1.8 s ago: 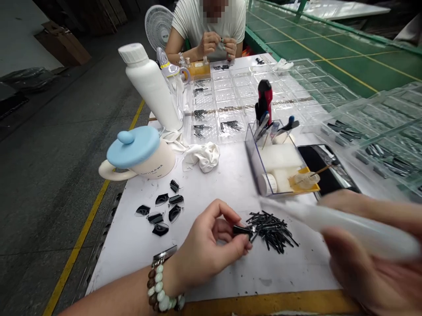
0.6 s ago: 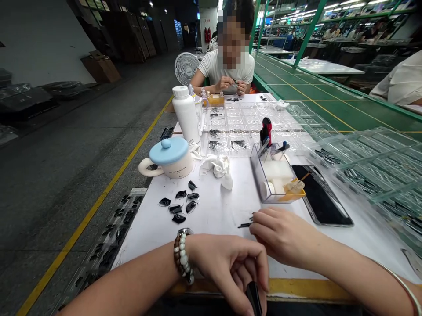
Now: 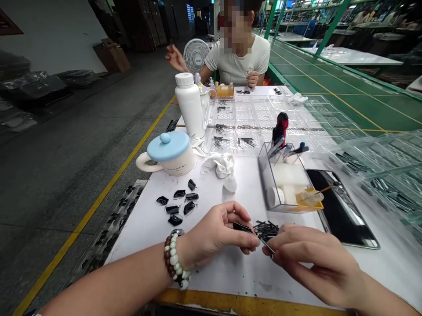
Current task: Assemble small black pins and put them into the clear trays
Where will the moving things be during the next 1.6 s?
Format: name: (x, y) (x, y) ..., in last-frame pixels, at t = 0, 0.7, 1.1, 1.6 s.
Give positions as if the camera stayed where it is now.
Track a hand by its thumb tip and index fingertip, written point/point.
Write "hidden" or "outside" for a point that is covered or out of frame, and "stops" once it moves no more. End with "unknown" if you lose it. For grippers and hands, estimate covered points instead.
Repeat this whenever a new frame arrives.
glossy black plastic piece: (242, 228) (242, 229) (246, 250) (249, 263)
small black pin: (266, 246) (265, 244) (270, 256) (273, 271)
left hand: (265, 246)/(246, 223) (262, 247)/(244, 228) (264, 268)/(250, 249) (270, 286)/(256, 269)
right hand: (287, 259)/(275, 266) (274, 256)/(269, 243) (280, 260)/(272, 258) (289, 272)/(277, 274)

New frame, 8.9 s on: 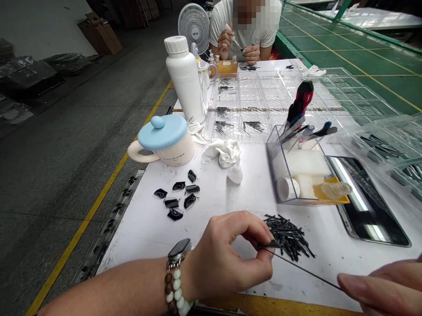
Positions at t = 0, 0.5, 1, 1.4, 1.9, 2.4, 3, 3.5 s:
glossy black plastic piece: (266, 246) (265, 239) (266, 241) (273, 245) (280, 248) (282, 251) (281, 252) (284, 254)
left hand: (266, 252)/(271, 250) (260, 242)/(267, 244) (261, 245)/(270, 247) (263, 251)/(275, 257) (267, 252)/(276, 251) (269, 255)/(278, 257) (267, 257)/(275, 257) (270, 260)/(283, 266)

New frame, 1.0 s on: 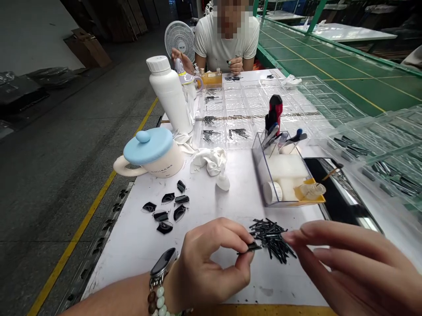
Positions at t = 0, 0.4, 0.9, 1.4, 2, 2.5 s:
glossy black plastic piece: (249, 249) (256, 252) (263, 254) (264, 257) (263, 258) (265, 261)
left hand: (245, 253)/(251, 255) (248, 259)/(256, 265) (252, 260)/(258, 259) (253, 263)/(259, 265) (252, 265)/(257, 265) (255, 268)/(262, 273)
right hand: (303, 259)/(312, 262) (275, 257)/(263, 243) (277, 257)/(265, 251) (276, 257)/(264, 252) (277, 257)/(269, 251) (279, 261)/(265, 256)

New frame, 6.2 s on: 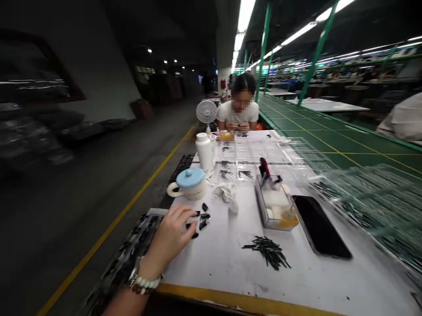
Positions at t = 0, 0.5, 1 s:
left hand: (196, 221)/(200, 218) (187, 245)/(196, 244) (179, 248)/(193, 239)

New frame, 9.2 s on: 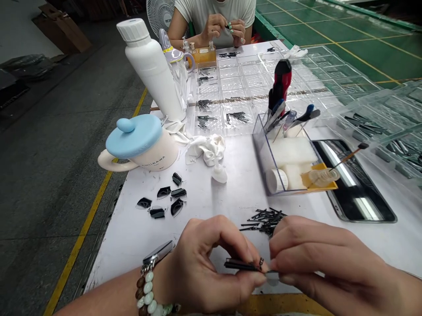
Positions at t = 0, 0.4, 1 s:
left hand: (265, 287)/(249, 270) (267, 288)/(253, 267) (266, 287)/(258, 267)
right hand: (291, 274)/(271, 279) (292, 276)/(270, 279) (290, 274)/(281, 281)

